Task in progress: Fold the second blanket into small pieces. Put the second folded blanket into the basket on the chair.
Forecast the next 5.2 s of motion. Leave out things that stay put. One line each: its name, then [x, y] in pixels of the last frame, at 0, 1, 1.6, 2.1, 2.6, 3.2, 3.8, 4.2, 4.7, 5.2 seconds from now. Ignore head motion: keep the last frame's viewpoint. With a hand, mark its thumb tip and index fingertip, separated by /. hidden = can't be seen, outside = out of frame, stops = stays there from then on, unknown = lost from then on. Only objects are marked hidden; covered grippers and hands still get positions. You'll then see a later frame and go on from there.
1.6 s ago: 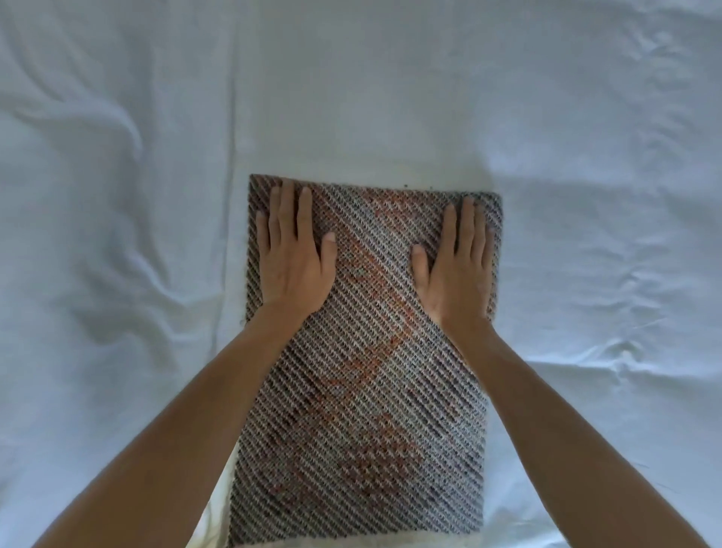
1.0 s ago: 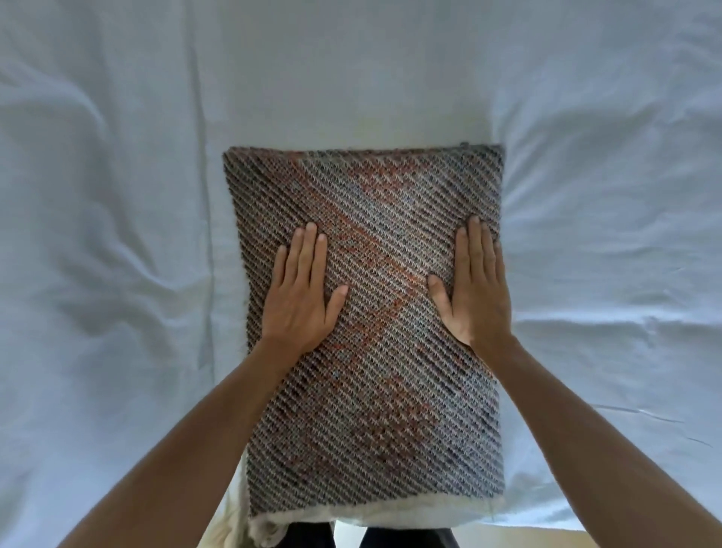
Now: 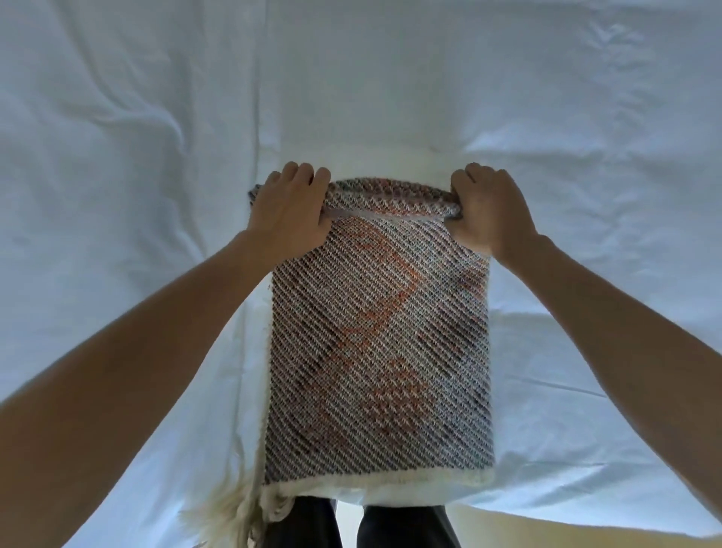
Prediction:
grey and rust woven blanket: [378, 333] [376, 405] [377, 401] [377, 401] [377, 401] [377, 401] [379, 404] [371, 444] outside outside
left hand: [322, 206]/[315, 177] [315, 511]/[320, 467] [375, 373]/[353, 334] [326, 380]/[299, 342] [370, 424]/[351, 379] [326, 423]/[300, 385] [300, 403]/[277, 396] [285, 444]/[279, 421] outside outside
right hand: [460, 214]/[463, 198] [458, 492]/[447, 469] [391, 371]/[411, 332] [429, 375]/[446, 338] [380, 418]/[392, 374] [432, 402]/[449, 365] [451, 406]/[478, 395] [446, 447]/[457, 427] outside/[373, 506] outside

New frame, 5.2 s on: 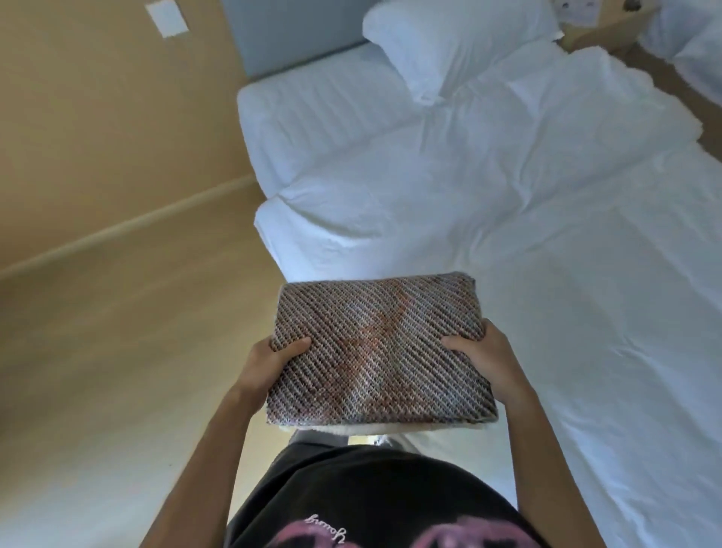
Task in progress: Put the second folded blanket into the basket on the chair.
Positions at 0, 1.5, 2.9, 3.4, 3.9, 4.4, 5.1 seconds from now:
grey and rust woven blanket: [380, 350] outside outside outside outside outside outside
left hand: [311, 343]/[309, 344] outside outside outside outside outside outside
right hand: [439, 338]/[454, 323] outside outside outside outside outside outside

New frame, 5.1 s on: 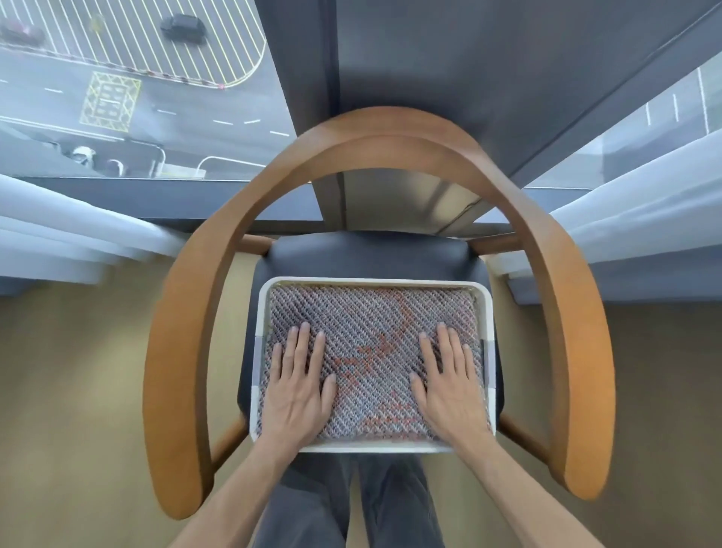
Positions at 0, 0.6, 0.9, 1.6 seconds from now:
left hand: [331, 376]/[317, 334] [371, 348]/[364, 310] [355, 345]/[341, 305] [347, 381]/[328, 334]
right hand: [415, 373]/[426, 335] [374, 355]/[384, 318] [406, 348]/[421, 311] [395, 378]/[403, 340]

